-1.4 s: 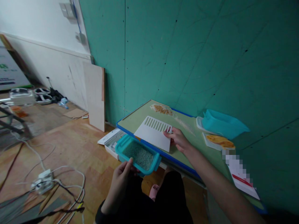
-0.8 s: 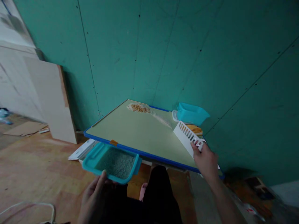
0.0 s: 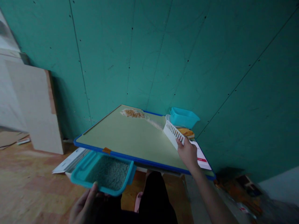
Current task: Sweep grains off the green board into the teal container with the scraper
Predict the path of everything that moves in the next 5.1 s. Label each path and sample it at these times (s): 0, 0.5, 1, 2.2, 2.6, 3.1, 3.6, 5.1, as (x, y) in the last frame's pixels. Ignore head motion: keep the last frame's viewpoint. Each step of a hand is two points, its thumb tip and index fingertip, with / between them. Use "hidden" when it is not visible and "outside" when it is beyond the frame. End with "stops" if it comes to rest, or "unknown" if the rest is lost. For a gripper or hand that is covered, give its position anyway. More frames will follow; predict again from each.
white slotted scraper: (174, 135) (163, 127) (157, 122) (140, 123) (133, 127) (145, 119) (132, 120) (160, 134)
right hand: (179, 140)/(180, 139) (168, 131)/(169, 129) (161, 124)/(162, 123) (146, 126)/(147, 124) (141, 129)/(142, 128) (150, 122)/(152, 121) (139, 124)/(140, 123) (167, 137)/(167, 138)

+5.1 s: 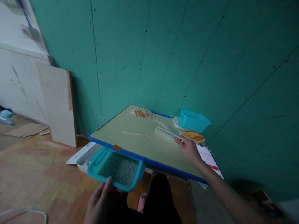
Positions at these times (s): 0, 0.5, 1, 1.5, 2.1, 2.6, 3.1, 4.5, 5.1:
teal plastic container with grains: (116, 169) (124, 170) (125, 170) (125, 170) (125, 170) (125, 170) (124, 170) (124, 170) (116, 169)
white slotted scraper: (168, 135) (152, 142) (158, 139) (160, 144) (150, 145) (151, 146) (156, 141) (165, 150) (148, 138)
left hand: (112, 182)/(115, 183) (121, 180)/(123, 187) (121, 181)/(124, 187) (121, 180)/(124, 187) (120, 181)/(124, 188) (118, 181)/(123, 188) (117, 180)/(120, 191) (118, 181)/(123, 189) (110, 181)/(112, 188)
right hand: (176, 139)/(175, 140) (162, 147)/(159, 148) (168, 145)/(166, 145) (168, 145)/(168, 144) (159, 146)/(159, 144) (160, 146)/(160, 145) (164, 142)/(165, 141) (172, 150)/(172, 146) (154, 139)/(156, 138)

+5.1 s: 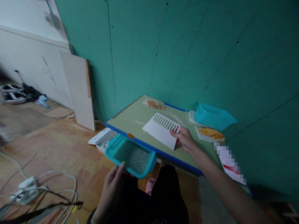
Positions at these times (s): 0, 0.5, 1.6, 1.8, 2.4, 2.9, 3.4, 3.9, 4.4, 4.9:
white slotted scraper: (162, 130) (150, 133) (155, 131) (152, 133) (156, 116) (146, 121) (145, 130) (151, 128) (155, 132) (207, 137)
right hand: (169, 132)/(170, 131) (158, 134)/(158, 132) (163, 131)/(164, 131) (160, 133)/(161, 132) (161, 117)/(164, 117) (153, 123)/(155, 122) (152, 130)/(154, 129) (157, 129)/(160, 128) (164, 132)/(165, 131) (212, 142)/(214, 147)

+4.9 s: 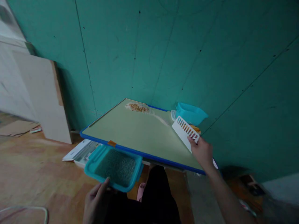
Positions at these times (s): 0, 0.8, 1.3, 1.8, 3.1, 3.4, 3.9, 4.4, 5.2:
white slotted scraper: (185, 133) (169, 120) (162, 115) (154, 115) (130, 117) (166, 118) (173, 125) (154, 131) (137, 137)
left hand: (111, 180)/(111, 188) (116, 180)/(115, 182) (118, 180)/(115, 181) (116, 177)/(115, 182) (115, 177)/(116, 183) (116, 179)/(116, 183) (118, 180)/(117, 183) (116, 177)/(119, 184) (115, 175)/(117, 184)
right hand: (190, 137)/(192, 141) (173, 122)/(174, 121) (166, 117)/(167, 116) (158, 117)/(159, 115) (137, 118)/(139, 118) (172, 120)/(172, 119) (179, 127)/(179, 126) (161, 132)/(161, 131) (145, 137)/(146, 137)

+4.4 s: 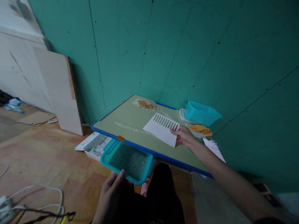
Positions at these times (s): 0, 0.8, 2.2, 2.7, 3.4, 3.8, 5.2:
teal plastic container with grains: (128, 161) (128, 161) (121, 159) (120, 159) (111, 158) stops
white slotted scraper: (162, 129) (146, 134) (143, 131) (139, 134) (134, 114) (128, 124) (173, 109)
left hand: (124, 172)/(127, 178) (124, 170)/(125, 179) (117, 169)/(119, 179) (117, 169)/(119, 177) (106, 167)/(109, 176) (106, 167)/(108, 177) (110, 170)/(113, 176)
right hand: (169, 130)/(170, 130) (153, 135)/(155, 134) (150, 131)/(152, 130) (146, 133)/(148, 133) (141, 115)/(142, 114) (136, 123)/(138, 123) (175, 112)/(176, 111)

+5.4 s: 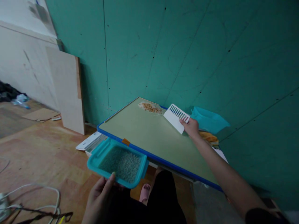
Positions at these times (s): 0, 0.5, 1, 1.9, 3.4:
white slotted scraper: (177, 118) (170, 114) (158, 109) (136, 118) (138, 133)
right hand: (181, 120)/(181, 119) (174, 116)/(175, 116) (163, 112)/(164, 111) (143, 119)/(144, 118) (145, 133)/(147, 133)

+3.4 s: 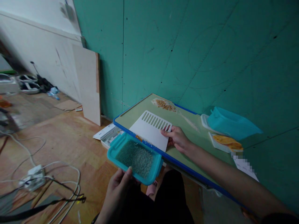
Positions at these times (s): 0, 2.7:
white slotted scraper: (152, 130) (216, 135)
right hand: (160, 131)/(161, 131) (223, 141)/(221, 143)

